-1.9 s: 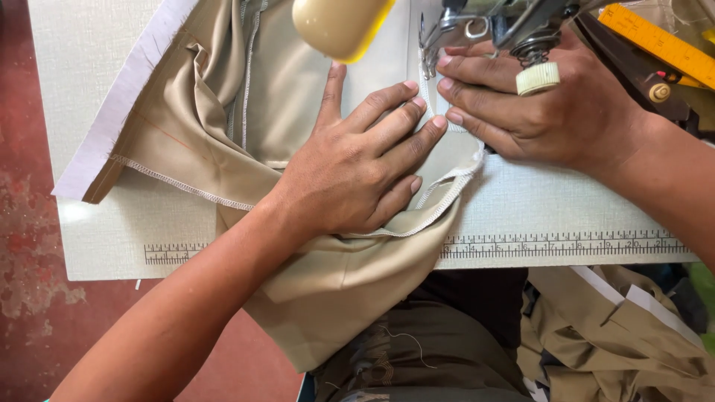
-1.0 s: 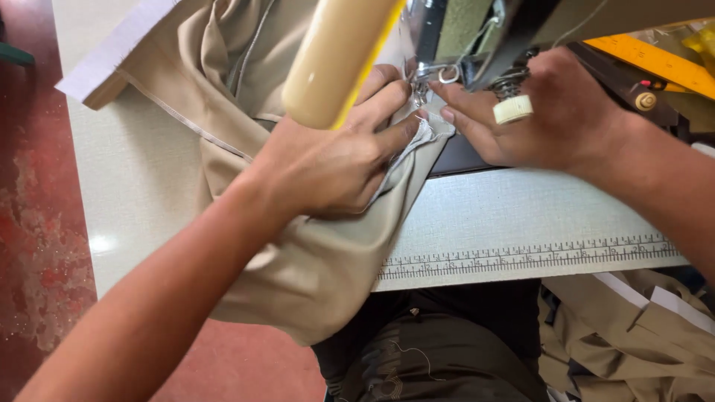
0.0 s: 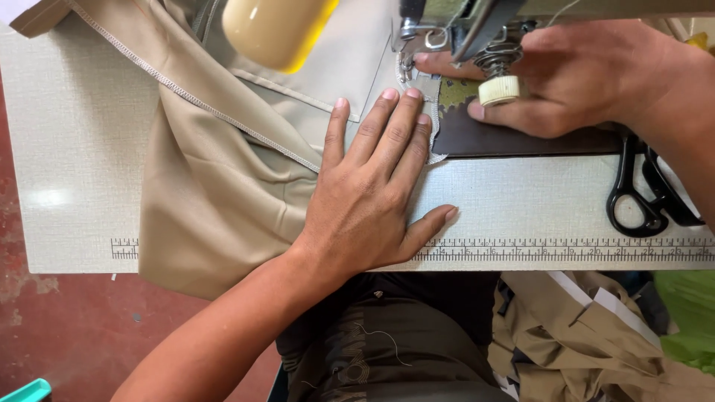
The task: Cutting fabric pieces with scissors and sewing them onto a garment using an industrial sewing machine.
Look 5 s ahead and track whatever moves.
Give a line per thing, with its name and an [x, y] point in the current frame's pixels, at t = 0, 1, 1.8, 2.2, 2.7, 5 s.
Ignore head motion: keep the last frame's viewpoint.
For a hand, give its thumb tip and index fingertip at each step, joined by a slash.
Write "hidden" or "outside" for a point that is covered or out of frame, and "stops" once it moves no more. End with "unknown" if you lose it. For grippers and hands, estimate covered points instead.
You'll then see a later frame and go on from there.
beige trousers: [257, 123] [231, 136] [184, 63] [176, 32] [150, 47] [133, 100]
left hand: [459, 209]/[424, 122] [427, 195]/[411, 97] [368, 158]/[401, 84] [365, 134]/[398, 69] [360, 125]/[393, 71] [369, 81]/[370, 56]
right hand: [479, 115]/[421, 64] [438, 129]/[421, 71] [401, 129]/[433, 55] [532, 126]/[557, 73] outside unknown

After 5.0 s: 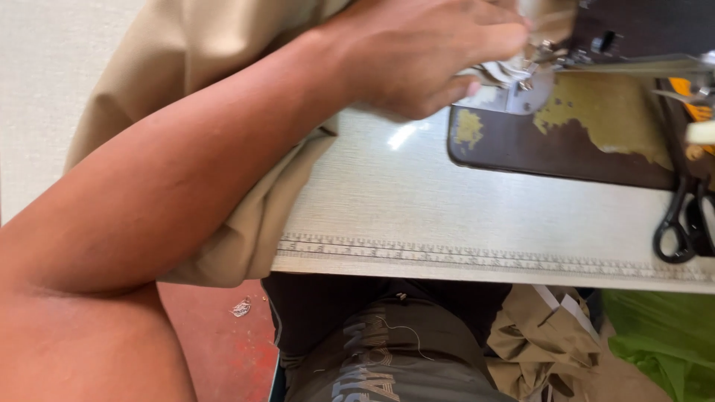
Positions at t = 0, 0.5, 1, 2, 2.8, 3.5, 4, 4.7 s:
beige trousers: [195, 56] [142, 141] [157, 170] [165, 186] [453, 338] [448, 376] [356, 301] [414, 394]
black tailor's scissors: [684, 173] [684, 173] [628, 212] [633, 182] [651, 192] stops
left hand: [486, 94]/[497, 69] [334, 133]/[326, 115] [350, 204]/[342, 188] [297, 258]/[317, 231] outside/[372, 325] [518, 380]/[498, 362] outside/[506, 401] [459, 359]/[466, 377]

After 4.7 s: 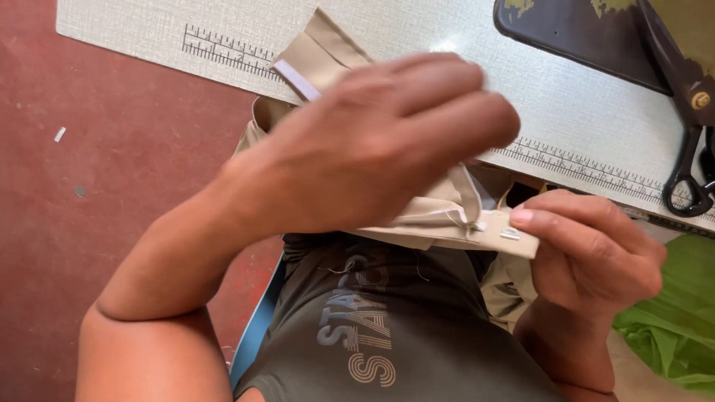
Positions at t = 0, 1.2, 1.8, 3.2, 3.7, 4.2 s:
beige trousers: [413, 212] [365, 108] [370, 172] [345, 168] [90, 234] [378, 90]
left hand: [472, 118]/[475, 140] [428, 190]/[407, 191] [295, 41]/[288, 46] [316, 139]/[291, 166] [35, 14]/[34, 16] outside
right hand: [536, 207]/[520, 214] [521, 211]/[525, 217] [524, 213]/[514, 222] [385, 198]/[414, 97] [195, 302]/[232, 287] [495, 233]/[498, 233]

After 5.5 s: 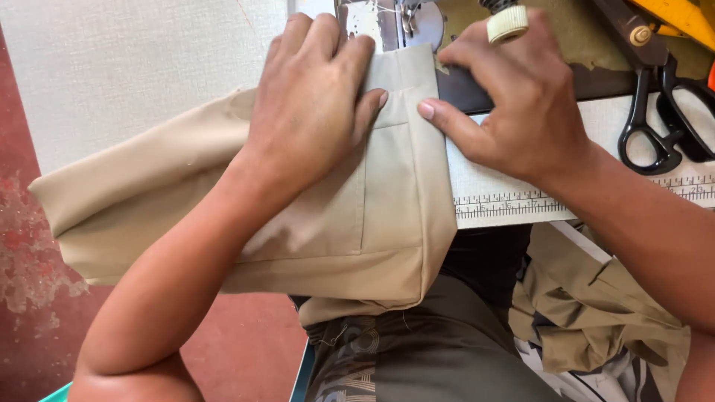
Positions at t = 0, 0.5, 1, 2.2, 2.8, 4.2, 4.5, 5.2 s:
beige trousers: [307, 212] [305, 199] [314, 193] [300, 221] [298, 215] [273, 209] [270, 208] [292, 183]
left hand: [383, 95]/[353, 65] [420, 114]/[423, 99] [415, 119]/[414, 88] [394, 148]/[407, 90] [396, 144]/[405, 101] [382, 139]/[396, 91] [378, 127]/[392, 91] [385, 109]/[403, 67]
right hand: [419, 101]/[447, 59] [422, 105]/[482, 118] [427, 133]/[438, 69] [418, 128]/[420, 97] [421, 123]/[427, 92] unknown

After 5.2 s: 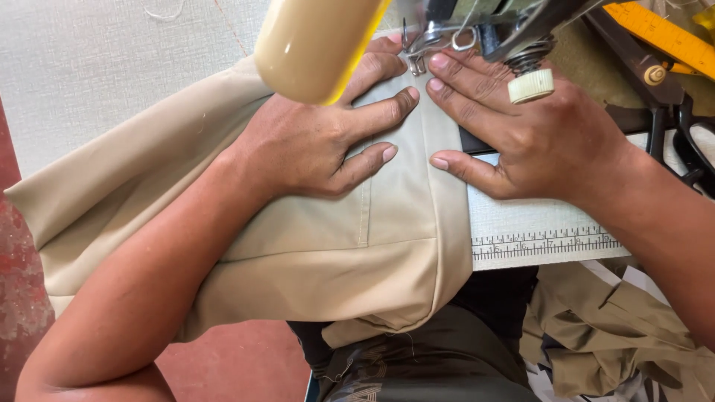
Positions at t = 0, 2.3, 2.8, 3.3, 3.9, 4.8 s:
beige trousers: [296, 223] [266, 224] [232, 196] [229, 212] [220, 209] [216, 208]
left hand: [394, 144]/[413, 101] [384, 145]/[402, 111] [506, 222]/[431, 182] [429, 199]/[444, 143] [382, 103]/[375, 121] [391, 113]/[399, 101]
right hand: [429, 150]/[431, 83] outside unknown

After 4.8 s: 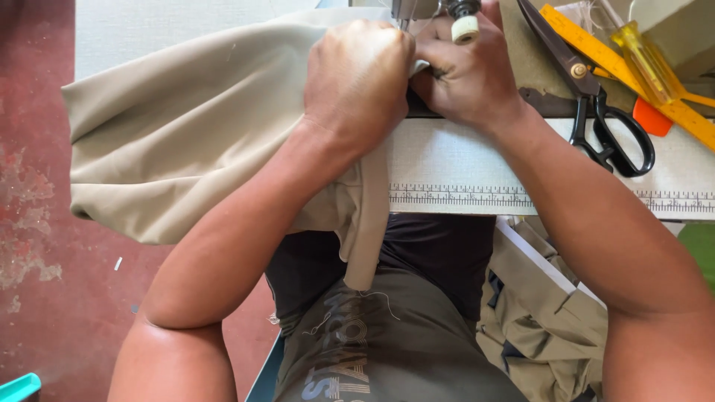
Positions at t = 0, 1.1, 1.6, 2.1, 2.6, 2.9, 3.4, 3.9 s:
beige trousers: [229, 128] [239, 136] [236, 134] [238, 108] [242, 95] [243, 89] [235, 84] [276, 111]
left hand: [377, 80]/[383, 71] [406, 88]/[406, 63] [458, 182]/[399, 137] [374, 160]/[392, 105] [375, 147]/[391, 99] [376, 141]/[393, 89] [373, 136]/[395, 81] [468, 189]/[407, 175]
right hand: [415, 61]/[418, 69] [434, 100]/[404, 77] [404, 95]/[407, 84] [403, 104]/[408, 77] [407, 98]/[408, 71] [408, 92]/[407, 65] [417, 89]/[408, 58] [437, 91]/[408, 101]

